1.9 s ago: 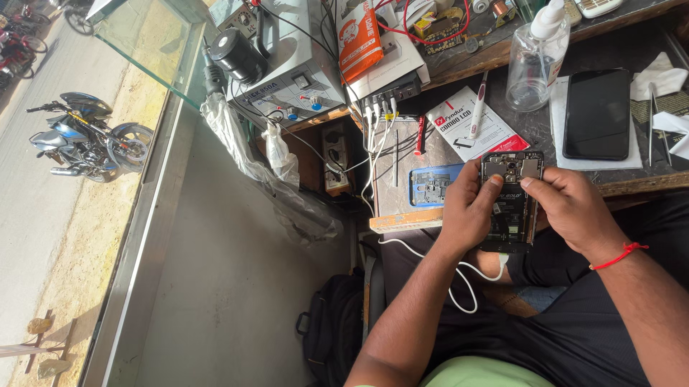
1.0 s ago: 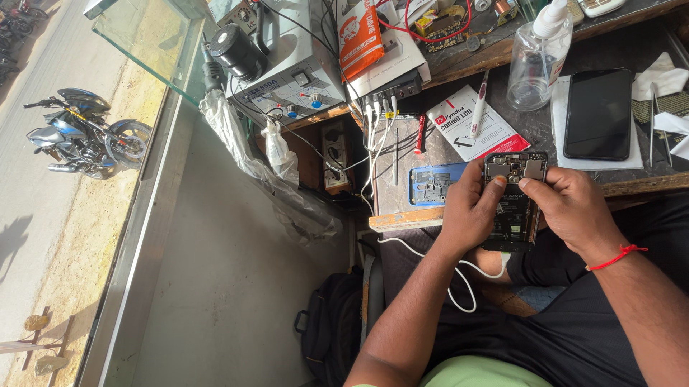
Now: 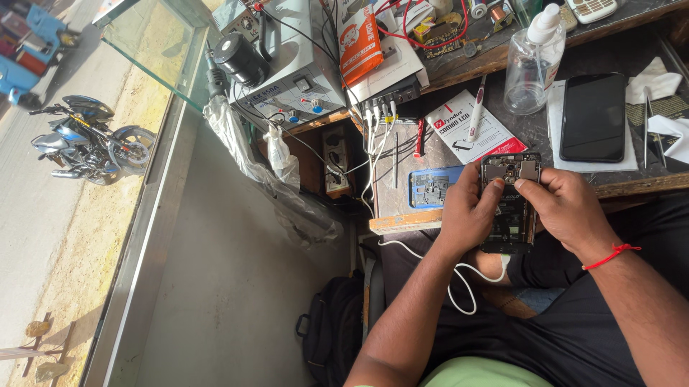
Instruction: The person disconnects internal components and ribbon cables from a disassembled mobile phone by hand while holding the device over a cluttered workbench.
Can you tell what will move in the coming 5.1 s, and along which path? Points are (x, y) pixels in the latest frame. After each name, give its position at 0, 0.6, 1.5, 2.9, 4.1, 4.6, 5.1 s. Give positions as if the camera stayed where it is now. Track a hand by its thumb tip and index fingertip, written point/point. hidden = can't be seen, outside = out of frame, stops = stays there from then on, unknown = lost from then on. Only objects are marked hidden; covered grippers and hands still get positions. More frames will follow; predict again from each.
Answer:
opened black smartphone with exposed battery: (508, 204) (506, 196) (516, 192) (509, 194) (504, 200) (504, 201) (510, 191)
phone motherboard with metal shields: (511, 170) (498, 161) (505, 156) (501, 159) (493, 167) (494, 167) (507, 153)
left hand: (498, 181)/(493, 167) (488, 176)/(487, 160) (501, 182)/(506, 167) (499, 177)/(469, 142) (498, 177)/(479, 155) (499, 178)/(478, 156) (491, 189)/(476, 143)
right hand: (520, 184)/(517, 196) (518, 191)/(504, 187) (516, 189)/(519, 193) (516, 190)/(510, 191) (510, 199)/(514, 204) (512, 199)/(511, 198) (520, 184)/(511, 185)

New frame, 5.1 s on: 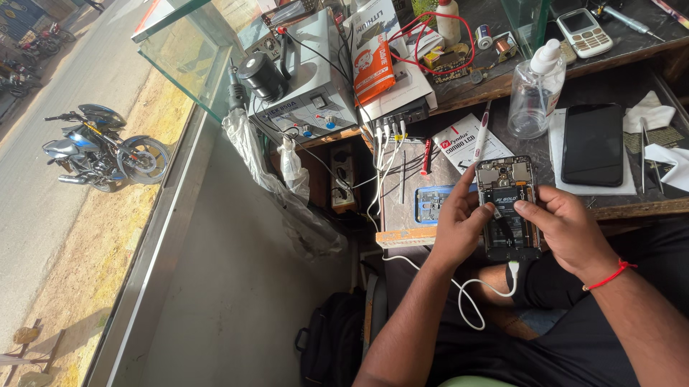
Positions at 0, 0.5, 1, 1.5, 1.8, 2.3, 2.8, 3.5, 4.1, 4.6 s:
opened black smartphone with exposed battery: (508, 210) (510, 210) (512, 209) (512, 211) (512, 215) (509, 220) (508, 219) (509, 220) (530, 196) (578, 164)
phone motherboard with metal shields: (505, 174) (508, 174) (510, 174) (511, 174) (512, 179) (506, 187) (505, 187) (506, 187) (545, 161) (615, 141)
left hand: (490, 207)/(476, 163) (494, 208)/(478, 166) (494, 206)/(480, 167) (485, 199)/(481, 169) (489, 200)/(487, 173) (489, 199)/(492, 186) (489, 200)/(491, 189) (490, 199)/(492, 188) (508, 208)/(488, 178) (517, 206)/(508, 197)
right hand: (517, 204)/(508, 204) (529, 196)/(514, 201) (531, 194)/(514, 198) (529, 194)/(514, 199) (531, 193)/(513, 198) (523, 197)/(510, 212) (522, 198)/(509, 212) (523, 198)/(509, 210) (557, 178)/(539, 184) (603, 162)/(586, 167)

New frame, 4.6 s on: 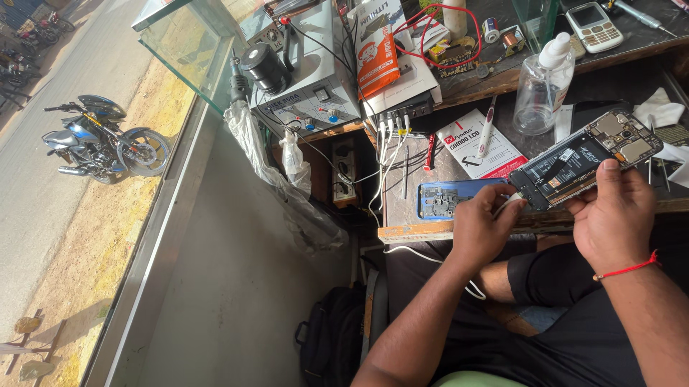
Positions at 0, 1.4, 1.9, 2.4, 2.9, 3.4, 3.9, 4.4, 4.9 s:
opened black smartphone with exposed battery: (585, 161) (522, 209) (523, 215) (520, 219) (528, 206) (531, 210) (526, 213) (530, 204) (521, 202)
phone motherboard with metal shields: (623, 138) (514, 176) (511, 181) (507, 186) (522, 173) (524, 176) (516, 181) (525, 168) (517, 167)
left hand: (522, 203)/(512, 194) (515, 203)/(511, 190) (515, 209)/(510, 194) (510, 206)/(505, 197) (505, 201)/(493, 188) (511, 203)/(500, 186) (500, 201)/(493, 196) (512, 212)/(483, 165) (512, 209)/(491, 168)
right hand: (610, 159)/(592, 164) (527, 192)/(542, 213) (523, 198)/(546, 218) (518, 205)/(537, 226) (537, 191)/(535, 206) (535, 194)/(539, 204) (534, 200)/(527, 197) (541, 186)/(532, 186) (539, 188)/(543, 174)

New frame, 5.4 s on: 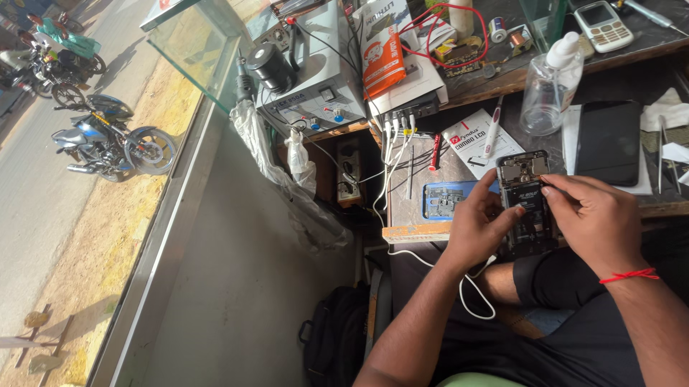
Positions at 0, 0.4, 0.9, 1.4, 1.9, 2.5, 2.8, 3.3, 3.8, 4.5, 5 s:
opened black smartphone with exposed battery: (525, 203) (530, 206) (528, 208) (530, 209) (530, 209) (533, 216) (533, 218) (532, 221) (533, 214) (525, 196) (519, 201)
phone motherboard with metal shields: (523, 169) (529, 170) (530, 173) (529, 172) (529, 172) (537, 181) (540, 185) (539, 186) (537, 179) (517, 161) (506, 168)
left hand: (519, 213)/(494, 170) (524, 216)/(501, 170) (521, 217)/(501, 170) (521, 216)/(502, 171) (522, 216)/(500, 171) (523, 223)/(509, 175) (524, 226)/(515, 174) (525, 227)/(517, 176) (519, 220)/(509, 174) (515, 203)/(482, 164) (506, 195)/(502, 188)
right hand: (547, 188)/(548, 174) (550, 188)/(551, 182) (551, 193)/(551, 183) (552, 193)/(553, 182) (550, 193)/(551, 182) (553, 200)/(552, 190) (555, 204)/(556, 195) (552, 206)/(555, 200) (557, 195)/(559, 195) (533, 203)/(533, 177) (529, 207)/(526, 185)

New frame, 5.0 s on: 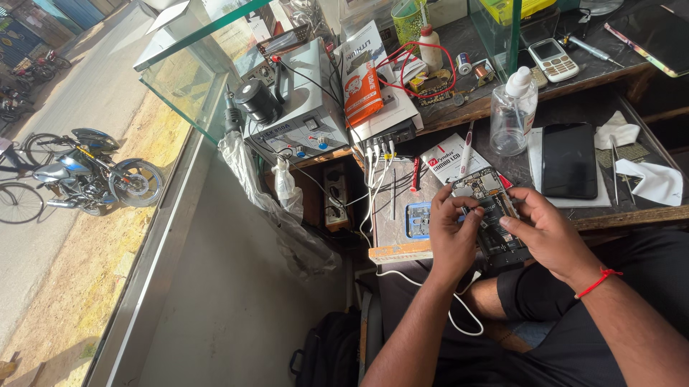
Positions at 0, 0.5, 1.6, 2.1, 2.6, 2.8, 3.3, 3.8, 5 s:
opened black smartphone with exposed battery: (493, 216) (495, 218) (495, 210) (514, 203) (513, 214) (508, 215) (506, 213) (503, 213) (519, 214)
phone motherboard with metal shields: (478, 185) (480, 183) (469, 196) (448, 199) (498, 209) (500, 208) (499, 206) (495, 208) (508, 209)
left hand: (480, 211)/(475, 204) (466, 205)/(446, 173) (471, 209)/(455, 181) (454, 201)/(454, 192) (499, 228)/(495, 194) (485, 217)/(479, 192) (484, 227)/(475, 188) (480, 227)/(473, 192) (489, 206)/(487, 186)
right hand: (502, 221)/(498, 201) (510, 215)/(498, 194) (501, 231)/(494, 188) (520, 217)/(510, 181) (514, 214)/(506, 216) (513, 221)/(504, 219) (514, 215)/(506, 216) (523, 207)/(504, 215) (517, 221)/(514, 225)

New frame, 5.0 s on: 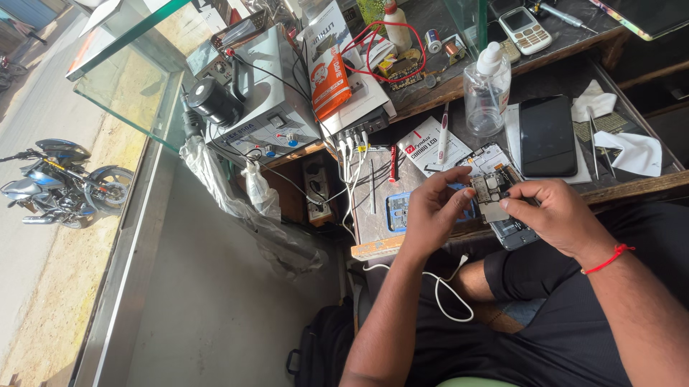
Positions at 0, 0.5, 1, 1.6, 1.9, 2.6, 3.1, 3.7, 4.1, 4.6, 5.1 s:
opened black smartphone with exposed battery: (504, 197) (497, 200) (491, 205) (489, 203) (487, 203) (483, 206) (485, 205) stops
phone motherboard with metal shields: (492, 193) (488, 198) (478, 197) (474, 194) (471, 191) (470, 197) (470, 194) (464, 191) (462, 194) (465, 193) (468, 191)
left hand: (472, 193)/(469, 172) (466, 194)/(468, 188) (466, 200)/(462, 177) (464, 200)/(457, 174) (463, 198)/(455, 173) (461, 199)/(456, 190) (460, 197)/(455, 186) (458, 192)/(451, 171) (455, 194)/(448, 176) (457, 197)/(449, 178) (461, 196)/(452, 173)
right hand: (502, 205)/(500, 209) (494, 208)/(491, 209) (489, 213)/(488, 220) (488, 213)/(484, 215) (485, 211)/(477, 204) (479, 216)/(476, 208) (481, 215)/(478, 205) (483, 213)/(479, 199) (485, 213)/(482, 202) (486, 210)/(484, 200) (488, 209)/(485, 206)

